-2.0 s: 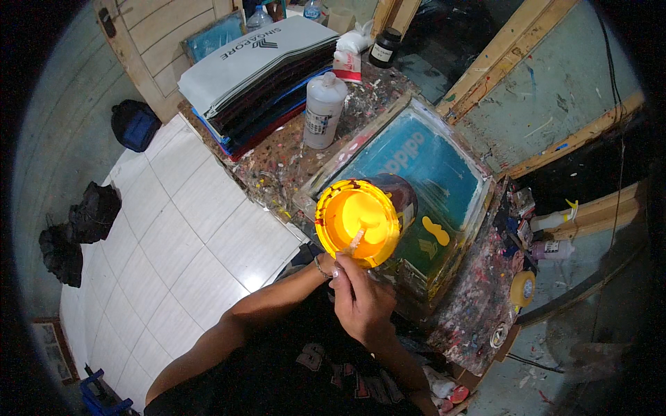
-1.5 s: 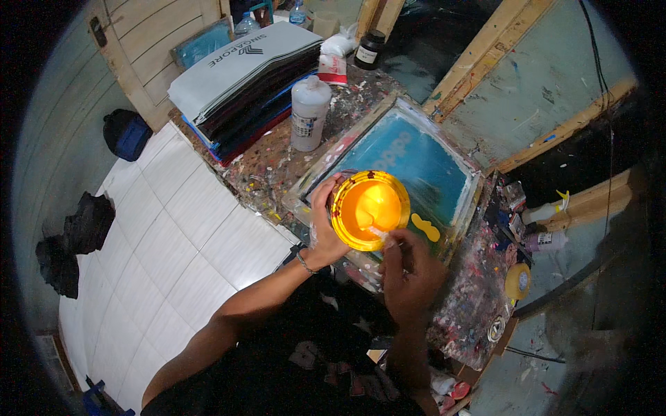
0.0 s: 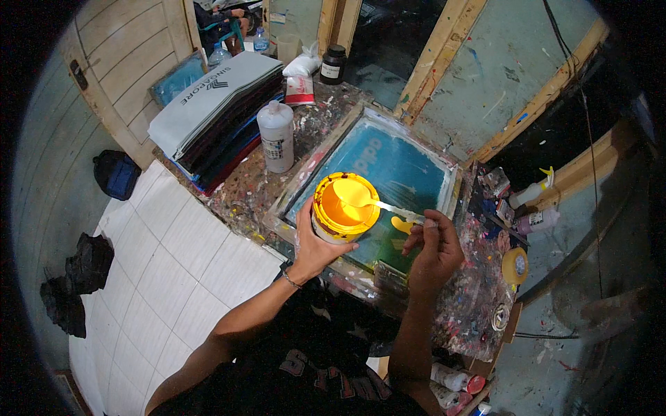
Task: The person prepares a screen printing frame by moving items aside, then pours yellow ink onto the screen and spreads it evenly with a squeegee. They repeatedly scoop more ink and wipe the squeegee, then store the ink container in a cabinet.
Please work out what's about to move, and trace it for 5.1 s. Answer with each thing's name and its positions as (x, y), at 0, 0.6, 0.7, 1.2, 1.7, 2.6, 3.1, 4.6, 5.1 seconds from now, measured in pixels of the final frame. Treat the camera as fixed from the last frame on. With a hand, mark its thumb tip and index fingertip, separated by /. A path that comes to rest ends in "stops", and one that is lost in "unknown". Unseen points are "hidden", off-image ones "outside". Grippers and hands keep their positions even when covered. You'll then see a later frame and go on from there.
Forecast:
yellow ink tub: (344, 209) (406, 178) (425, 177) (502, 211) (506, 220) (500, 220) stops
ink-covered plastic spoon: (383, 206) (430, 171) (434, 163) (507, 198) (513, 215) stops
small wooden-handled squeegee: (390, 282) (390, 282) (390, 282) (390, 282) (390, 282) (390, 282) (390, 282) (426, 223) (436, 216)
left hand: (354, 246)/(315, 196) (399, 221)/(381, 155) (417, 220)/(402, 155) (475, 241)/(477, 175) (331, 291)/(338, 265) (326, 285)/(336, 268) (332, 281)/(340, 265) (346, 281)/(348, 262) (344, 281)/(345, 262)
right hand: (430, 222)/(423, 213) (459, 172)/(455, 157) (483, 183)/(483, 168) (482, 215)/(511, 201) (491, 221)/(516, 224) (486, 221)/(510, 225) (465, 260)/(474, 253) (431, 236)/(439, 219) (437, 224)/(447, 218)

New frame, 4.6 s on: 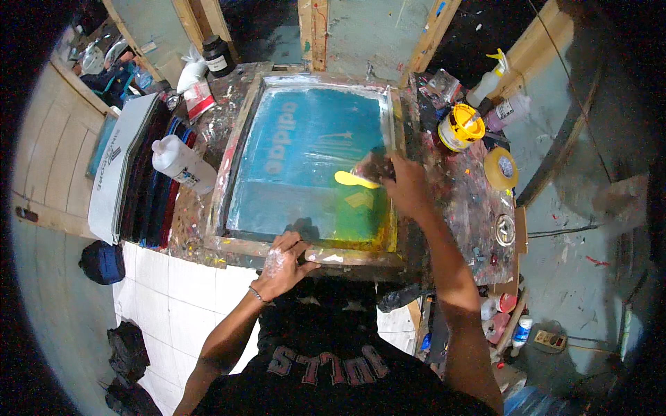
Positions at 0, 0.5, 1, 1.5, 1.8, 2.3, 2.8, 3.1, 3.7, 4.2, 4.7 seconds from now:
small wooden-handled squeegee: (374, 167) (383, 155) (400, 169) (403, 186) (406, 182) (389, 166) (415, 172) (433, 201) (426, 210) (402, 168) (369, 166)
right hand: (384, 180)/(386, 158) (386, 165)/(396, 152) (400, 174)/(409, 166) (402, 185)/(426, 169) (403, 182)/(426, 165) (398, 177)/(399, 159) (416, 184)/(423, 170) (436, 211)/(437, 200) (430, 216)/(436, 206) (400, 180)/(415, 164) (382, 174)/(380, 156)

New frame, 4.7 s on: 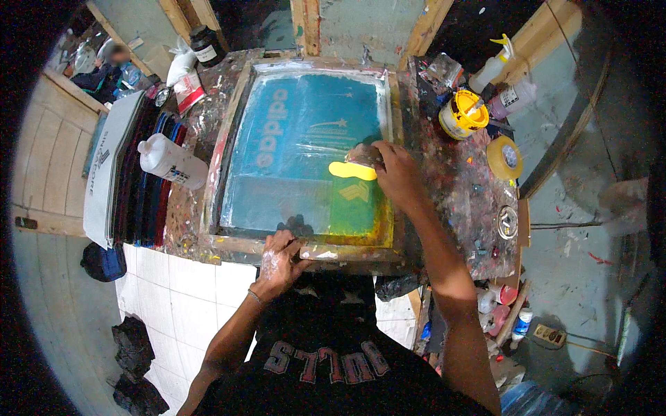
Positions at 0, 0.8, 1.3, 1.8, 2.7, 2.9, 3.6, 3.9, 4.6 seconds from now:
small wooden-handled squeegee: (365, 156) (366, 155) (367, 151) (368, 158) (364, 149) (363, 151) (363, 149) (362, 149) (355, 200)
right hand: (380, 164)/(376, 145) (379, 161)/(376, 144) (378, 160)/(373, 143) (382, 167)/(378, 149) (377, 151)/(371, 140) (377, 156)/(370, 142) (375, 154)/(370, 139) (373, 154)/(369, 140) (369, 213)/(361, 191)

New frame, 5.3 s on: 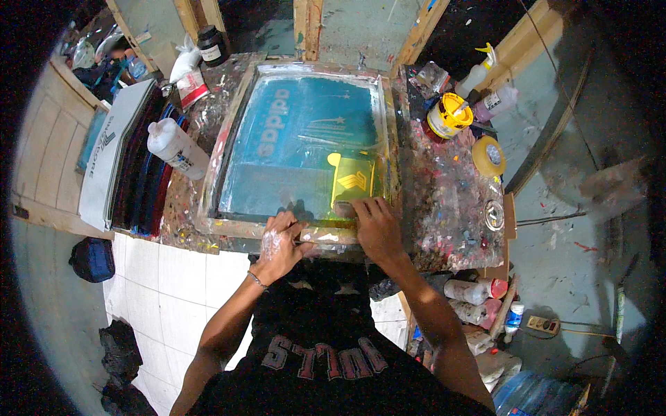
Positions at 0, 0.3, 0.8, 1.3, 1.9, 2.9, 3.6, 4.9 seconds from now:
small wooden-handled squeegee: (350, 208) (351, 199) (342, 145) (343, 197) (346, 192) (350, 191) (344, 211) (428, 138)
left hand: (310, 247)/(304, 225) (308, 248)/(303, 227) (311, 250)/(303, 228) (310, 250)/(303, 228) (307, 249)/(303, 227) (310, 251)/(303, 229) (309, 251)/(304, 231) (323, 173)/(320, 160)
right hand: (362, 217)/(355, 202) (361, 208)/(356, 193) (349, 148)/(343, 134) (354, 202)/(345, 190) (358, 193)/(351, 180) (356, 191)/(353, 176) (347, 215)/(344, 200) (438, 143)/(434, 130)

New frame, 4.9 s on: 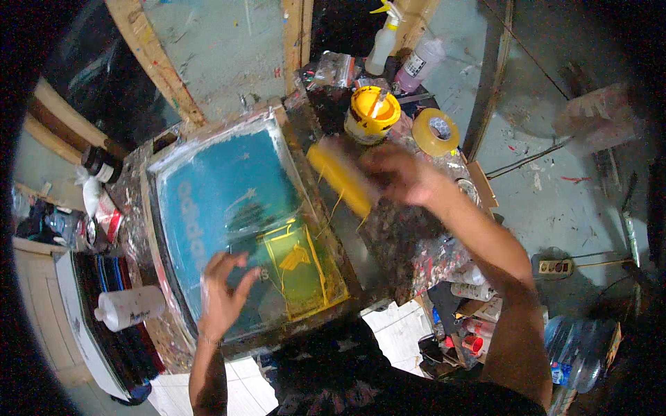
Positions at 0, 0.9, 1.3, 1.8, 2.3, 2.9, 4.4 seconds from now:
ink-covered plastic spoon: (379, 103) hidden hidden hidden (360, 100) (355, 99) (356, 111)
small wooden-handled squeegee: (352, 176) (407, 94) (406, 96) (403, 97) (404, 95) (414, 93) (408, 95)
left hand: (258, 273)/(248, 260) (384, 98)/(389, 93) (375, 88)/(378, 84) (366, 85)/(363, 81) (341, 85)/(336, 85) (332, 100)/(329, 103) (320, 119)/(323, 120)
right hand: (366, 177)/(355, 161) (411, 97)/(410, 85) (409, 101)/(409, 89) (408, 104)/(409, 90) (405, 105)/(406, 88) (417, 102)/(418, 86) (412, 99)/(410, 87)

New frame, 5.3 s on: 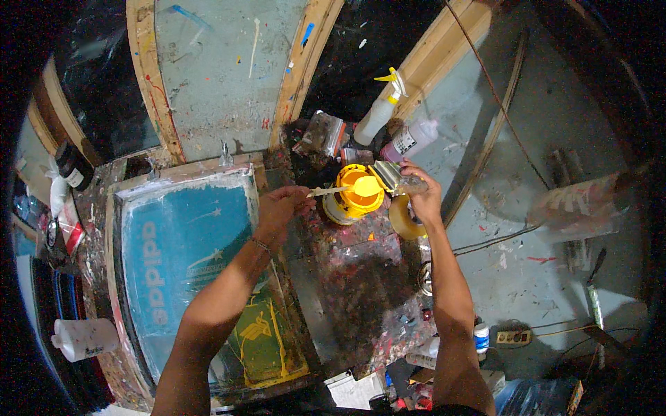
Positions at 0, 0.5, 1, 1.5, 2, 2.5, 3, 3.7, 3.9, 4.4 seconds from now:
small wooden-handled squeegee: (399, 180) (399, 170) (404, 183) (405, 165) (409, 161) (419, 182) (373, 277) (319, 280) (321, 283) (260, 292)
wooden screen printing frame with blue mesh: (210, 286) (210, 286) (210, 286) (210, 286) (210, 286) (210, 286) (210, 286) (181, 281) (180, 280) (203, 292)
left hand: (302, 189)/(305, 191) (300, 184)/(304, 186) (297, 181)/(301, 182) (302, 178)/(307, 179) (323, 168)/(318, 168) (339, 209)/(334, 186) (242, 396)/(229, 381) (214, 415)/(186, 388) (216, 414)/(188, 389) (245, 400)/(229, 386)
right hand: (401, 188)/(401, 174) (404, 178)/(403, 164) (409, 188)/(409, 174) (414, 174)/(406, 158) (410, 171)/(417, 157) (424, 199)/(424, 191) (381, 298)/(379, 275) (346, 298)/(333, 263) (345, 299)/(329, 263) (278, 295)/(264, 277)

